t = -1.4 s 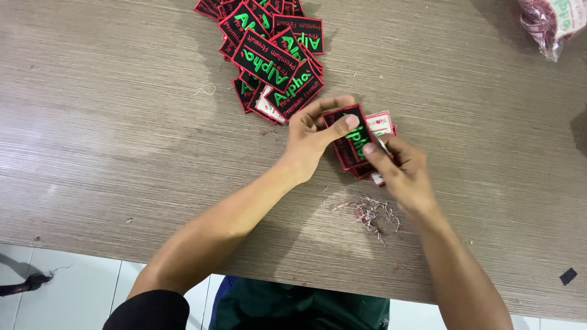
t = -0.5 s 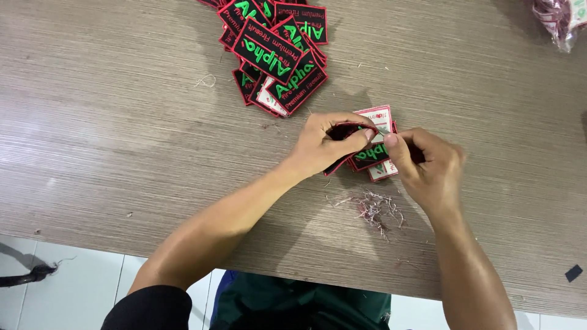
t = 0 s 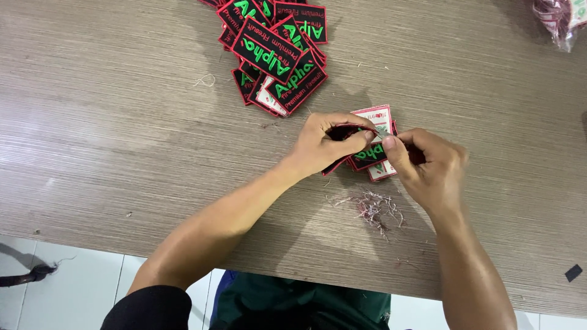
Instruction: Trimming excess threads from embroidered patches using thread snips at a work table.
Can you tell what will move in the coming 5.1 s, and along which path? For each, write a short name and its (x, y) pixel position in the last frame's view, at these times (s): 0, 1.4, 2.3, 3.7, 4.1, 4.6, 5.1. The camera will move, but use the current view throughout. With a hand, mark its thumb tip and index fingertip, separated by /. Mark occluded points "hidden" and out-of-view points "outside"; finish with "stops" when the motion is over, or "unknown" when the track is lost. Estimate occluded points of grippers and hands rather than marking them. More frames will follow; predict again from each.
black embroidered Alpha patch with red border: (347, 141) (371, 138) (376, 130) (375, 138) (373, 138) (370, 142) (370, 147)
red-handled thread snips: (396, 142) (413, 140) (409, 136) (410, 141) (406, 144) (428, 137) (417, 140)
left hand: (369, 135)/(378, 125) (374, 138)/(378, 131) (366, 122)/(371, 119) (369, 130)/(372, 111) (366, 129)/(369, 96) (366, 134)/(372, 103) (370, 137)/(375, 119)
right hand: (387, 135)/(391, 148) (385, 134)/(388, 142) (399, 128)/(418, 134) (392, 138)/(415, 134) (387, 141)/(410, 137) (406, 134)/(436, 131) (400, 130)/(428, 137)

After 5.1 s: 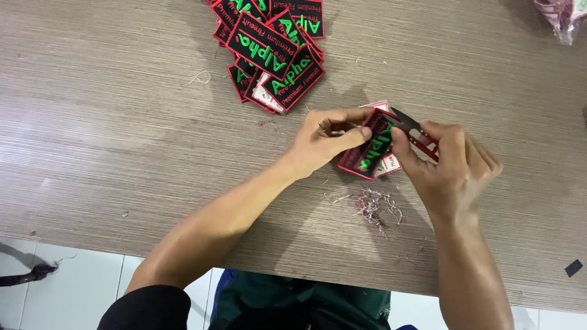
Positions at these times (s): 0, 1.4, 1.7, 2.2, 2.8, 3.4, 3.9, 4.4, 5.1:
black embroidered Alpha patch with red border: (369, 144) (357, 152) (357, 155) (363, 155) (369, 140) (392, 121) (407, 105) (398, 116) (395, 115)
red-handled thread snips: (416, 136) (408, 141) (407, 142) (419, 133) (422, 133) (449, 123) (469, 116) (447, 120) (397, 131)
left hand: (369, 133)/(374, 115) (364, 122)/(368, 127) (367, 127)/(372, 129) (370, 128)/(375, 129) (342, 96)/(369, 123) (360, 114)/(360, 120) (357, 116)/(358, 107) (362, 116)/(362, 93) (358, 118)/(358, 94)
right hand: (398, 126)/(428, 133) (392, 132)/(418, 138) (389, 132)/(416, 139) (395, 134)/(412, 128) (401, 125)/(405, 133) (426, 110)/(428, 123) (449, 104)/(441, 112) (432, 119)/(452, 110) (387, 136)/(408, 118)

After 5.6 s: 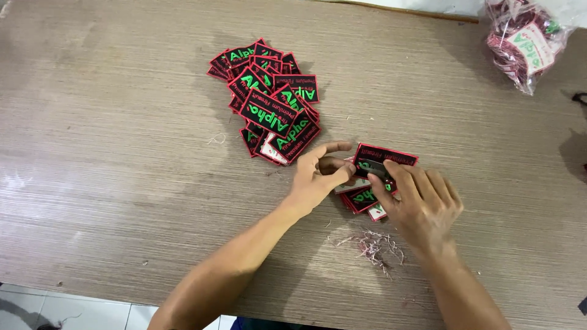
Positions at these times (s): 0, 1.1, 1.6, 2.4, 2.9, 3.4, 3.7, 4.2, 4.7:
black embroidered Alpha patch with red border: (384, 165) (381, 167) (385, 166) (382, 166) (379, 169) (382, 171) (383, 176) (378, 183) (368, 186)
red-handled thread snips: (382, 172) (387, 174) (389, 176) (385, 176) (391, 179) (391, 182) (397, 183) (416, 177) (403, 185)
left hand: (354, 168)/(352, 146) (356, 172)/(358, 148) (355, 170)/(352, 144) (356, 171)/(353, 148) (356, 172)/(350, 144) (358, 175)/(359, 152) (361, 176)/(362, 151) (363, 178)/(361, 152) (346, 149)/(354, 149)
right hand: (373, 174)/(389, 165) (377, 174)/(391, 166) (377, 174)/(392, 167) (374, 173)/(392, 170) (375, 178)/(390, 172) (375, 178)/(389, 172) (382, 177)/(395, 171) (389, 172)/(391, 173) (375, 176)/(377, 179)

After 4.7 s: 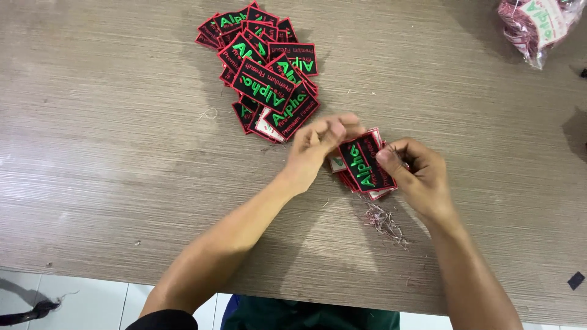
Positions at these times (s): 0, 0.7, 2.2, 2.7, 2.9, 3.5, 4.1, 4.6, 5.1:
black embroidered Alpha patch with red border: (368, 163) (348, 158) (346, 162) stops
red-handled thread snips: (405, 162) (405, 144) (397, 165) (399, 166) (410, 166) (396, 161) stops
left hand: (347, 124)/(355, 124) (361, 147)/(361, 140) (368, 153)/(369, 150) stops
right hand: (377, 153)/(378, 156) (417, 136)/(391, 152) (384, 155)/(386, 169) (382, 154)/(389, 168) (394, 149)/(394, 166) (385, 154)/(392, 171) (385, 155)/(391, 173) (386, 150)/(391, 172) (383, 156)/(389, 173)

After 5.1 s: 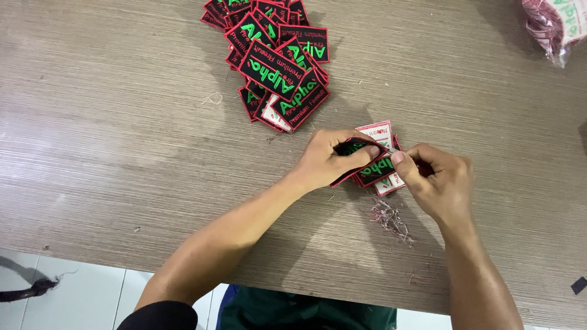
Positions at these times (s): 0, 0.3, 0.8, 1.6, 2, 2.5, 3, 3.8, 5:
red-handled thread snips: (406, 159) (406, 159) (406, 159) (406, 160) (407, 158) (406, 160) (406, 161) (434, 159) (417, 150)
right hand: (396, 151)/(401, 169) (396, 152)/(401, 170) (398, 148)/(404, 168) (396, 150)/(403, 170) (398, 147)/(404, 167) (397, 152)/(400, 171) (395, 150)/(398, 172) (418, 137)/(408, 158) (413, 140)/(431, 177)

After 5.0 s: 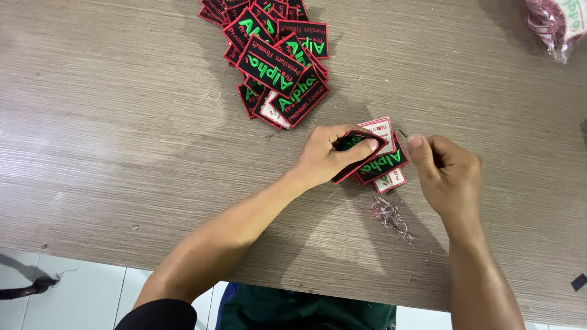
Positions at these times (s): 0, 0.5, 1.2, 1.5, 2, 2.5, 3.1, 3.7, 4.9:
black embroidered Alpha patch with red border: (357, 151) (364, 137) (374, 134) (375, 131) (378, 131) (374, 136) (365, 165) (362, 157) (384, 142)
red-handled thread snips: (417, 147) (418, 147) (452, 137) (434, 139) (444, 140) (431, 140) (412, 153) (422, 154) (431, 151)
left hand: (374, 144)/(378, 140) (365, 113)/(371, 123) (368, 134)/(366, 122) (367, 135)/(363, 119) (367, 131)/(363, 119) (307, 92)/(361, 112) (386, 158)/(385, 139) (370, 132)/(371, 123) (344, 142)/(361, 100)
right hand: (414, 137)/(431, 174) (381, 153)/(408, 158) (411, 132)/(429, 145) (391, 148)/(420, 149) (398, 138)/(417, 135) (402, 138)/(415, 137) (388, 147)/(394, 145) (409, 140)/(405, 162) (400, 148)/(404, 153)

